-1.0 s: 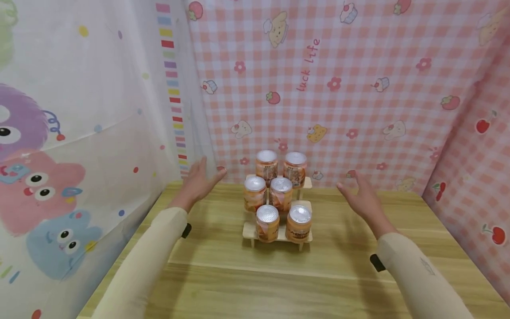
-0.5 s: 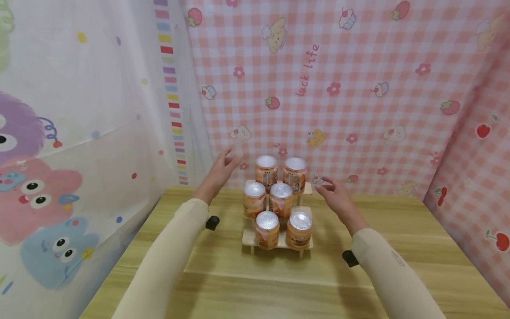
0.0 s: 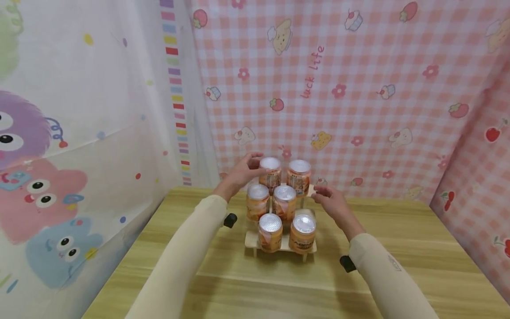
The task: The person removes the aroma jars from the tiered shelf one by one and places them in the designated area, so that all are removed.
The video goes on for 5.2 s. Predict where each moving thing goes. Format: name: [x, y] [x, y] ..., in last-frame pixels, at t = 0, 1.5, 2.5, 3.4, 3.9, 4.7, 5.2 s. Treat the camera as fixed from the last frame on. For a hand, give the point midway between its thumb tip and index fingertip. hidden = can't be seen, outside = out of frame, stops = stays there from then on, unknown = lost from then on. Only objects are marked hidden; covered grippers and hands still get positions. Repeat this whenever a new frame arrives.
orange aroma jar with silver lid: [270, 173] [228, 169] [261, 272] stops
orange aroma jar with silver lid: [299, 176] [299, 176] [299, 176] [299, 176] [299, 176] [299, 173] [281, 154]
left hand: [265, 161] [225, 162] [259, 260] [261, 194] [292, 159] [299, 166] [280, 145]

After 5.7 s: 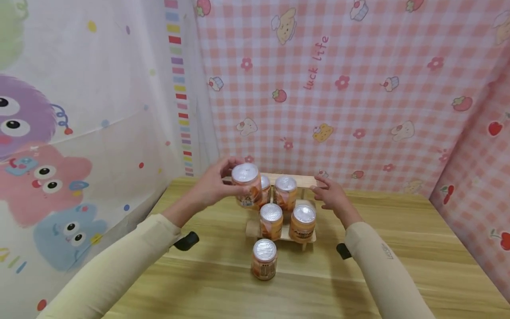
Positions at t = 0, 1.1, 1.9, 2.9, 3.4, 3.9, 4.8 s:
orange aroma jar with silver lid: [247, 184] [240, 252] stops
orange aroma jar with silver lid: [265, 190] [265, 190] [265, 190] [259, 191] [258, 191] [255, 188] [208, 229]
left hand: [247, 177] [240, 242] [251, 180] [258, 184] [259, 183] [254, 179] [210, 220]
right hand: [309, 180] [310, 180] [309, 180] [309, 201] [310, 203] stops

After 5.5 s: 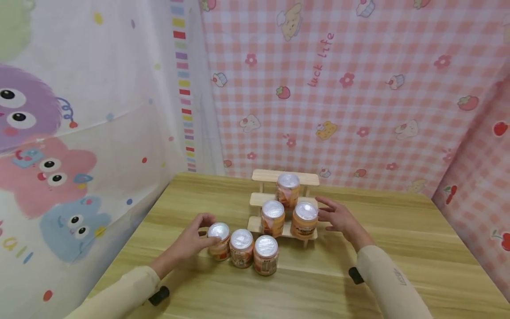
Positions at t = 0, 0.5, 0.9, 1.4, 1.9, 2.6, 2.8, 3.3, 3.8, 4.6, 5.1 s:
orange aroma jar with silver lid: [288, 190] [288, 190] [288, 190] [287, 191] [283, 177] [237, 167] [221, 175] [197, 211] [195, 231] [198, 239] [198, 239]
left hand: [219, 224] [242, 185] [280, 178] [287, 182] [280, 170] [234, 160] [220, 168] [197, 203] [196, 222] [214, 187] [250, 167]

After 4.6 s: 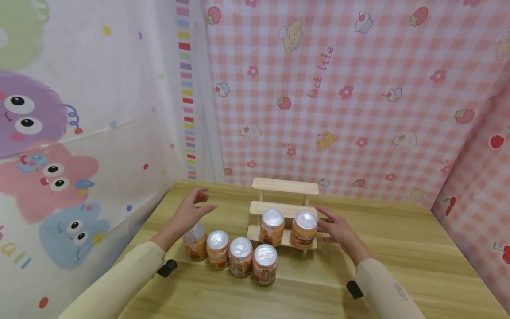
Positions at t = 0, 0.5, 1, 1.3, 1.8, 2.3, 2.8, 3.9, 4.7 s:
orange aroma jar with silver lid: [304, 230] [304, 230] [304, 230] [304, 229] [304, 228] [303, 232] [296, 265] [292, 270] [292, 270]
orange aroma jar with silver lid: [272, 227] [272, 227] [272, 227] [272, 227] [272, 227] [272, 227] [272, 227] [272, 225] [325, 231]
left hand: [214, 194] [250, 175] [258, 178] stops
right hand: [313, 211] [316, 211] [317, 206] [305, 216] [303, 220] [302, 224] [293, 254] [269, 217] [321, 222]

